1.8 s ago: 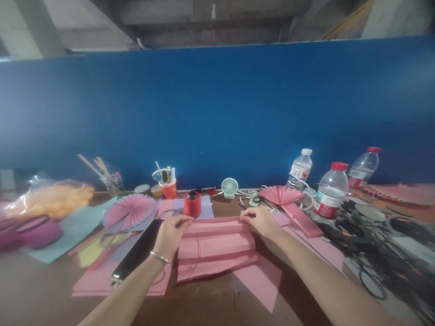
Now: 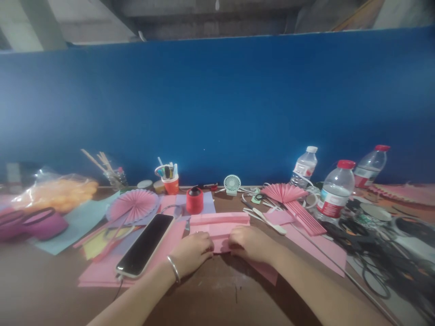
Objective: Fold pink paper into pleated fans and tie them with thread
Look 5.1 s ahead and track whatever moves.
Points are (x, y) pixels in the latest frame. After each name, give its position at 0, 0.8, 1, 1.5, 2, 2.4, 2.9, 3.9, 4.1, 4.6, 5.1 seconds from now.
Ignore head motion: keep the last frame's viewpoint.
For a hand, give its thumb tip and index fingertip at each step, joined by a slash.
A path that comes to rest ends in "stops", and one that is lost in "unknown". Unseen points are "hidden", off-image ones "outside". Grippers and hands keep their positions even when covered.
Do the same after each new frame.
left hand: (213, 250)/(213, 253) (210, 243)/(212, 247) (212, 247)/(215, 243) (213, 246)/(216, 247) (209, 250)/(223, 244) (212, 249)/(220, 248) (217, 256)/(229, 248) (233, 261)/(242, 248) (237, 257)/(245, 247) (245, 257)/(249, 247) (220, 259)/(227, 254)
right hand: (232, 253)/(233, 250) (233, 240)/(231, 244) (234, 240)/(230, 245) (231, 243)/(228, 246) (231, 245)/(228, 248) (245, 244)/(241, 242) (245, 246)/(242, 244) (251, 246)/(252, 241) (256, 243)/(254, 241) (261, 239)/(259, 238) (258, 247)/(261, 242)

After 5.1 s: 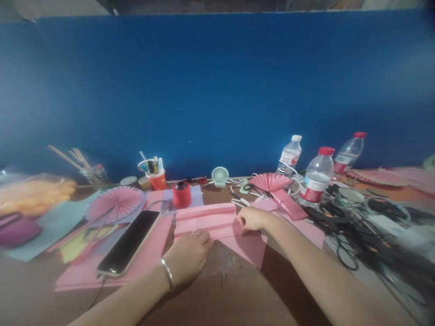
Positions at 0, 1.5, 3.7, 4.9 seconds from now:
creased pink paper sheet: (206, 223) (214, 226) (233, 201) (227, 232)
left hand: (206, 251)/(213, 246) (197, 192)/(203, 194) unknown
right hand: (244, 236)/(246, 231) (221, 194)/(217, 197) (241, 170)/(238, 174) (219, 197)/(215, 201)

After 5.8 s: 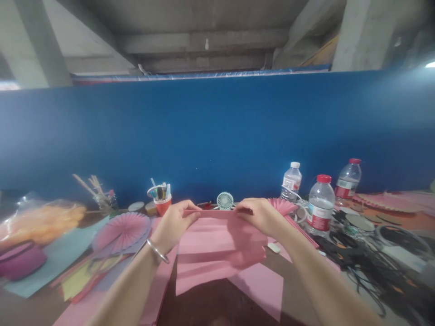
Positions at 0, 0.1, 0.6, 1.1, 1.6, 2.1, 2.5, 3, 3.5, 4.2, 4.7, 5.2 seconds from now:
creased pink paper sheet: (219, 246) (218, 244) (217, 237) (217, 239) (218, 240) (217, 245) (228, 252) (215, 270) (213, 260) (215, 247) (209, 239) (206, 257)
left hand: (202, 214)/(201, 215) (199, 212)/(197, 213) (193, 209)/(194, 208) (198, 212)/(198, 211) (211, 222)/(214, 220) (213, 224)/(214, 225) (193, 213)/(193, 221) (203, 224)/(205, 226) (209, 233)/(212, 242) (207, 228)/(209, 236) (187, 217)/(187, 221) (201, 219)/(202, 228)
right hand: (239, 212)/(234, 216) (242, 210)/(237, 214) (252, 205)/(245, 203) (246, 208)/(243, 210) (226, 219)/(224, 225) (226, 221)/(223, 230) (234, 218)/(233, 230) (228, 229)/(225, 237) (221, 237)/(219, 243) (222, 226)/(220, 232) (241, 216)/(238, 223) (235, 214)/(233, 220)

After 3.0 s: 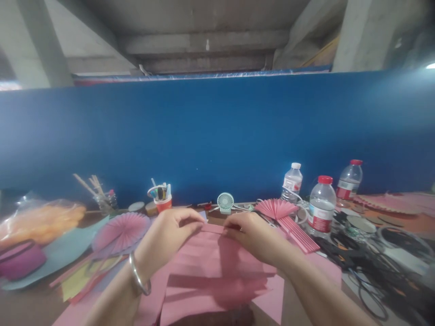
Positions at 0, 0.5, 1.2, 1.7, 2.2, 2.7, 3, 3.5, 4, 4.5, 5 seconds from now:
creased pink paper sheet: (216, 272) (214, 261) (216, 249) (210, 241) (207, 258) (209, 257) (212, 265) (212, 264) (212, 258) (213, 249) (217, 258)
left hand: (204, 225)/(206, 227) (210, 235)/(213, 244) (208, 229)/(210, 237) (188, 218)/(188, 222) (202, 220)/(203, 229) (210, 223)/(201, 233) (210, 230)/(204, 239) (208, 234)/(209, 242) (197, 224)/(190, 239) (185, 222)/(179, 235) (203, 235)/(203, 245)
right hand: (229, 230)/(226, 238) (222, 238)/(220, 244) (223, 227)/(221, 233) (242, 218)/(239, 224) (236, 215)/(234, 221) (234, 221)/(226, 207) (231, 225)/(224, 228) (231, 224)/(230, 236) (247, 216)/(242, 226) (254, 209)/(249, 213) (231, 229)/(226, 236)

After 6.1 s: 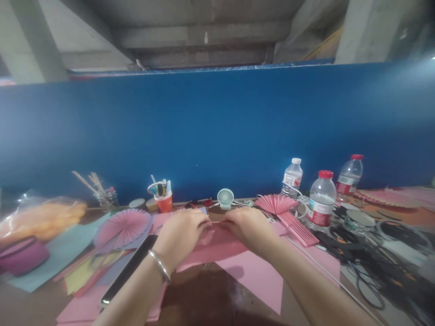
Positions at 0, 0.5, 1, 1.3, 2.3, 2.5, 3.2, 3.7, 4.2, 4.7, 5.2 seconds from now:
creased pink paper sheet: (214, 245) (217, 232) (214, 238) (218, 237) (214, 243) (216, 240) (220, 237) (218, 248) (217, 233) (216, 226) (220, 230)
left hand: (207, 221)/(209, 232) (184, 208)/(186, 213) (200, 211)/(203, 203) (208, 222)/(207, 228) (213, 227)/(204, 229) (213, 227)/(204, 228) (213, 230)/(201, 241) (216, 226)/(216, 235) (201, 220)/(205, 230) (187, 211)/(186, 225) (182, 214)/(194, 210)
right hand: (225, 221)/(227, 228) (249, 208)/(247, 213) (243, 205)/(238, 210) (237, 211)/(231, 215) (227, 223)/(226, 225) (233, 222)/(229, 224) (242, 225)/(239, 231) (228, 224)/(223, 229) (239, 214)/(235, 221) (253, 203)/(251, 207) (259, 203)/(255, 206)

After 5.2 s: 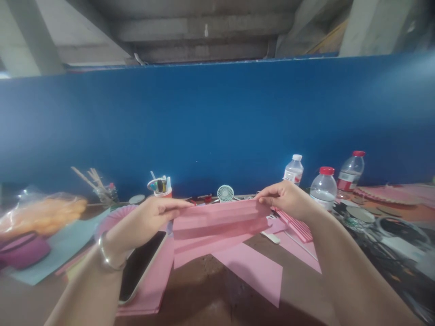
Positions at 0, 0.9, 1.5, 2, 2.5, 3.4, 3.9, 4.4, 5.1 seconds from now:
creased pink paper sheet: (219, 226) (215, 238) (211, 247) (206, 243) (212, 230) (215, 220) (219, 210) (222, 224) (217, 226)
left hand: (181, 210)/(193, 206) (206, 224)/(205, 234) (203, 226)/(203, 233) (196, 223)/(197, 230) unknown
right hand: (259, 200)/(255, 203) (227, 222)/(232, 229) (233, 220)/(222, 221) (244, 214)/(229, 217) (240, 213)/(233, 220) (235, 209)/(233, 213) (254, 192)/(251, 201) (242, 202)/(232, 203) (224, 221)/(228, 220)

